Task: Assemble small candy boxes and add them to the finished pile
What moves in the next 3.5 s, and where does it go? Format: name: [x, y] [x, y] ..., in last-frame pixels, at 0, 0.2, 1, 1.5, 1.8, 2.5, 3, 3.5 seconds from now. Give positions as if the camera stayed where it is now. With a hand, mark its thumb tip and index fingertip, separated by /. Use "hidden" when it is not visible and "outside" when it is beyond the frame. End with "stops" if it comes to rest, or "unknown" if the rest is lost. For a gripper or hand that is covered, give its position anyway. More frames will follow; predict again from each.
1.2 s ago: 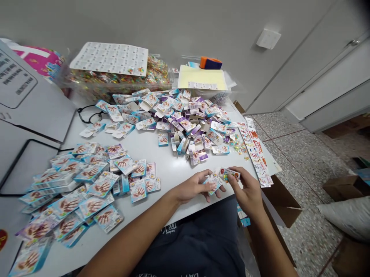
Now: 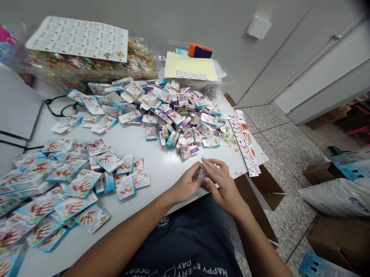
small printed candy box: [202, 172] [200, 172] [190, 178] [190, 175] [191, 177] [196, 167] [202, 173] [200, 175]
left hand: [211, 176]/[209, 170] [203, 169]/[202, 169] [196, 163]/[197, 169] [188, 155]/[191, 165] [190, 155]/[194, 166] [202, 171]/[202, 158] [210, 181]/[211, 161] [210, 180]/[210, 165]
right hand: [206, 179]/[202, 161] [203, 178]/[201, 161] [197, 176]/[195, 169] [190, 168]/[192, 170] [191, 165]/[194, 170] [200, 163]/[204, 166] [207, 173]/[213, 180] [206, 170]/[212, 180]

